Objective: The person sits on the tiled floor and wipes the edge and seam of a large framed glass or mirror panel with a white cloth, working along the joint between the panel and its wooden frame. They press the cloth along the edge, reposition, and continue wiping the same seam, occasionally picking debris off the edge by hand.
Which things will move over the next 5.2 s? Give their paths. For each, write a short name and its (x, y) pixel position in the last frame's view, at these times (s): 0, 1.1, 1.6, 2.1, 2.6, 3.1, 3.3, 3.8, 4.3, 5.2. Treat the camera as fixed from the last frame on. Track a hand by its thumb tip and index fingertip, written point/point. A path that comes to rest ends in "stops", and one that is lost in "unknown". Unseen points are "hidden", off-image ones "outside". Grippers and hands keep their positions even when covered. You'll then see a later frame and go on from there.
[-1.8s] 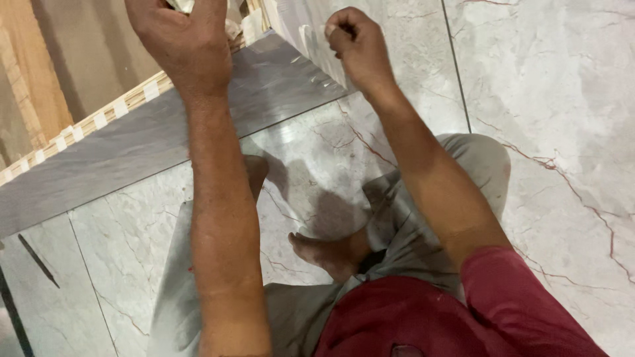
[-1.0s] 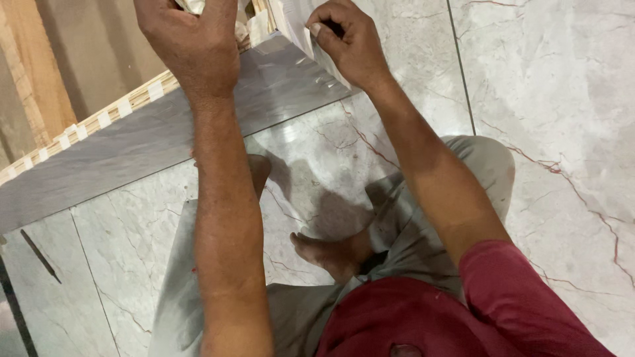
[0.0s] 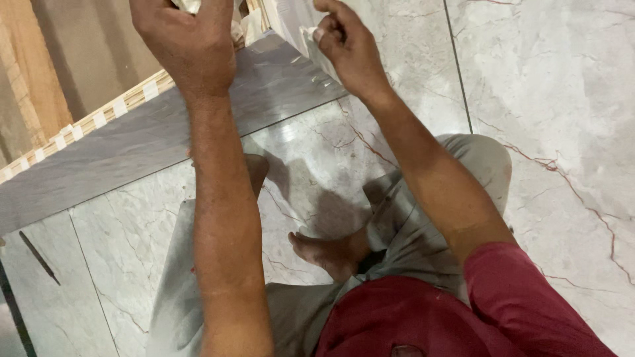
crumpled wad of masking tape: (187, 5) (190, 6) (190, 8) (191, 9) (191, 11) (181, 12) (177, 12) (159, 9) (147, 25) (145, 31)
small masking tape scraps: (309, 40) (306, 39) (301, 40) (321, 50) (340, 55) (337, 111) (345, 71) hidden hidden hidden
right hand: (318, 30)/(318, 14) (312, 36)/(311, 27) (307, 28)/(308, 30) (334, 44)/(331, 44) (329, 50)/(345, 54) (325, 113)/(323, 104) (337, 70)/(329, 65) (313, 67)/(306, 62) (312, 69)/(310, 71) (313, 75)/(310, 75)

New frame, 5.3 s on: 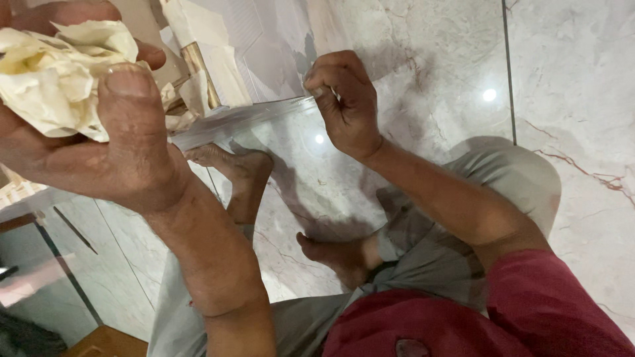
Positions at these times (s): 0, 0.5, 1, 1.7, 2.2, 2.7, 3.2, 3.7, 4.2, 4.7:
crumpled wad of masking tape: (60, 79) (56, 81) (48, 77) (51, 86) (48, 87) (55, 74) (71, 71) (77, 69) (68, 75) (67, 78)
small masking tape scraps: hidden hidden (328, 91) (331, 94) (328, 91) (329, 86) (346, 132) (332, 145) (332, 148) (325, 135)
left hand: (129, 75)/(4, 32) (128, 77)/(4, 33) (116, 70)/outside (119, 81)/outside (119, 84)/outside (130, 73)/(4, 42) (151, 59)/outside (157, 51)/(5, 27) (149, 44)/(19, 27) (143, 49)/(38, 36)
right hand: (312, 82)/(308, 82) (308, 83)/(303, 78) (307, 85)/(306, 78) (311, 86)/(308, 79) (307, 83)/(307, 71) (317, 81)/(320, 84) (317, 132)/(330, 117) (310, 133)/(317, 131) (309, 135)/(317, 135) (304, 139)/(311, 139)

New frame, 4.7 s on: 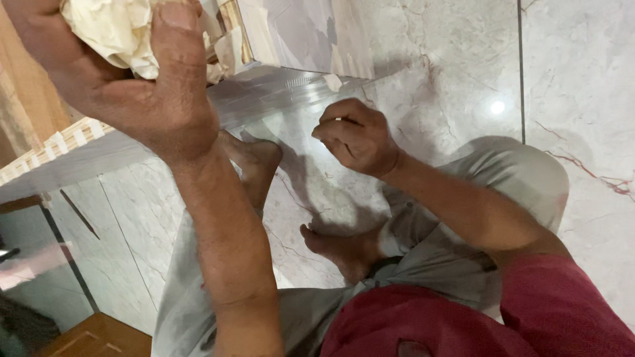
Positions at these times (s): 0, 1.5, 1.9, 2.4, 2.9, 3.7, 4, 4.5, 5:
crumpled wad of masking tape: (111, 30) (107, 27) (97, 26) (94, 29) (89, 32) (94, 39) (90, 39) (86, 41) (87, 35)
small masking tape scraps: (339, 120) (305, 149) (356, 67) (358, 68) (359, 68) (351, 61) (351, 62) (354, 63) (350, 69)
left hand: (181, 12)/outside (174, 16)/outside (161, 28)/outside (157, 36)/(50, 6) (152, 37)/(38, 6) (154, 40)/(50, 7) (152, 42)/(48, 6) (152, 41)/(41, 5) (154, 39)/(51, 6)
right hand: (318, 123)/(325, 123) (310, 148)/(310, 146) (345, 65)/(351, 64) (341, 59)/(332, 51) (333, 55)/(337, 51) (339, 58)/(337, 56) (338, 57)/(336, 47) (340, 61)/(339, 52) (349, 65)/(349, 65)

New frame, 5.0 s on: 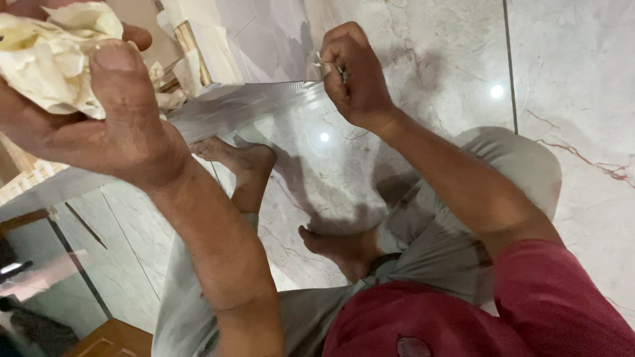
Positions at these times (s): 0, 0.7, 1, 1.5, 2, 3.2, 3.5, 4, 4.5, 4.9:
crumpled wad of masking tape: (52, 60) (60, 58) (60, 58) (64, 61) (63, 66) (64, 60) (64, 58) (60, 57) (67, 63) (65, 64)
small masking tape scraps: (333, 68) (313, 171) (326, 129) (331, 127) (328, 128) (320, 127) (359, 73) (349, 44) (337, 59) (338, 64)
left hand: (122, 58)/(12, 34) (127, 42)/(28, 20) (130, 40)/(37, 17) (142, 42)/(23, 16) (136, 43)/(6, 34) (134, 39)/(26, 23) (131, 47)/(25, 27) (121, 48)/(27, 26) (123, 53)/(51, 29) (125, 60)/(60, 41)
right hand: (332, 64)/(331, 65) (313, 168)/(314, 166) (320, 105)/(329, 105) (320, 85)/(303, 95) (312, 91)/(317, 98) (307, 99)/(316, 101) (363, 73)/(354, 61) (348, 47)/(344, 49) (354, 67)/(335, 49) (346, 72)/(328, 54)

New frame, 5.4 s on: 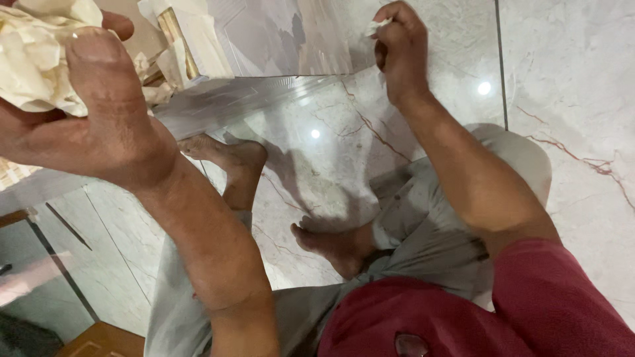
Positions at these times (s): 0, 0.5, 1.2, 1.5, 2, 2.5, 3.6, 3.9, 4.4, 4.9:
crumpled wad of masking tape: (38, 58) (412, 94) (402, 26) (376, 20) (355, 127) (358, 135) (310, 131) (320, 123) (339, 125) (345, 131)
small masking tape scraps: (378, 27) (464, 12) outside (400, 27) (339, 60) (330, 61) (332, 143) (337, 119) (338, 62) (339, 62)
left hand: (106, 62)/(16, 32) (413, 100)/(406, 81) (371, 24)/(375, 2) (385, 19)/(374, 2) (364, 130)/(355, 114) (364, 138)/(359, 122) (296, 130)/(308, 109) (327, 123)/(319, 107) (344, 124)/(337, 111) (350, 130)/(345, 119)
right hand: (380, 28)/(371, 29) outside outside/(403, 0) (392, 24)/(391, 15) (342, 58)/(325, 37) (336, 59)/(325, 44) (327, 144)/(324, 137) (336, 122)/(333, 102) (343, 64)/(336, 52) (343, 62)/(339, 57)

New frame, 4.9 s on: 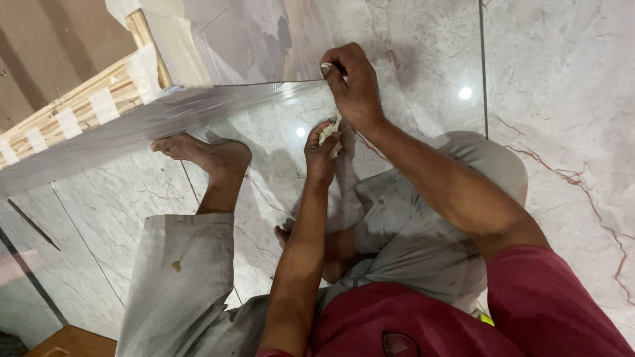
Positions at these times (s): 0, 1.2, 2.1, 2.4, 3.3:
crumpled wad of masking tape: (330, 135) (341, 111) (342, 112) (347, 111) (342, 113)
small masking tape scraps: (325, 67) (350, 51) (346, 66) stops
large gray laminated wood-framed panel: (149, 79) (175, 89) (189, 104) (182, 94) (183, 97)
left hand: (336, 134)/(331, 123) (321, 90)/(338, 87) (332, 97)/(345, 91) (337, 93)/(348, 87) (331, 96)/(341, 90)
right hand: (330, 67)/(325, 62) (350, 59)/(345, 48) (349, 72)/(340, 58) (350, 68)/(340, 56) (347, 66)/(337, 57)

